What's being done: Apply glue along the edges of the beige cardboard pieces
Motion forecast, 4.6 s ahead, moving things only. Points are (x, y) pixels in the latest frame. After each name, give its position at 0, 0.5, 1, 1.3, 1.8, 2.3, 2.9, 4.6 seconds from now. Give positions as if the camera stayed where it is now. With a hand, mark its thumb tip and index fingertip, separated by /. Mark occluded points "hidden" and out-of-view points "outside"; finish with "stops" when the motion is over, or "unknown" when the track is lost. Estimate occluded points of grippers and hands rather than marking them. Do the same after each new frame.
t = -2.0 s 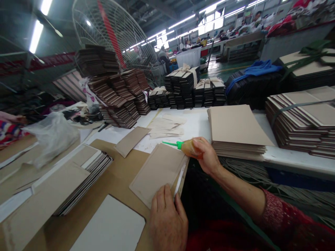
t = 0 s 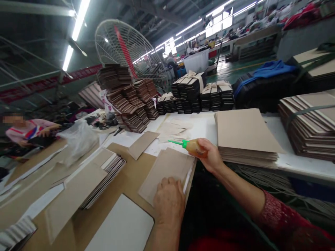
glue bottle with green nozzle: (193, 147) (187, 148) (187, 150) (192, 150) (199, 152) (197, 149) (198, 152) (199, 151)
beige cardboard piece: (166, 174) (166, 174) (164, 177) (166, 173) hidden hidden (163, 176) (135, 153)
left hand: (178, 181)/(175, 186) (178, 181)/(176, 185) (179, 177)/(173, 180) (181, 176)/(172, 171) unknown
right hand: (200, 141)/(200, 144) (191, 141)/(192, 143) (195, 144)/(195, 147) (195, 143)/(194, 143) (203, 147)/(202, 143) (202, 144)/(200, 142) (201, 144)/(200, 142) (205, 144)/(202, 145)

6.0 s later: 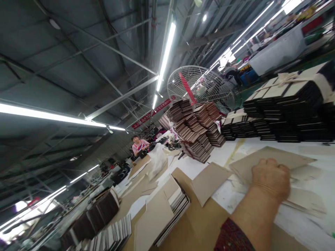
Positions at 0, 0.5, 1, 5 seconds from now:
beige cardboard piece: (291, 241) (291, 241) (291, 241) outside

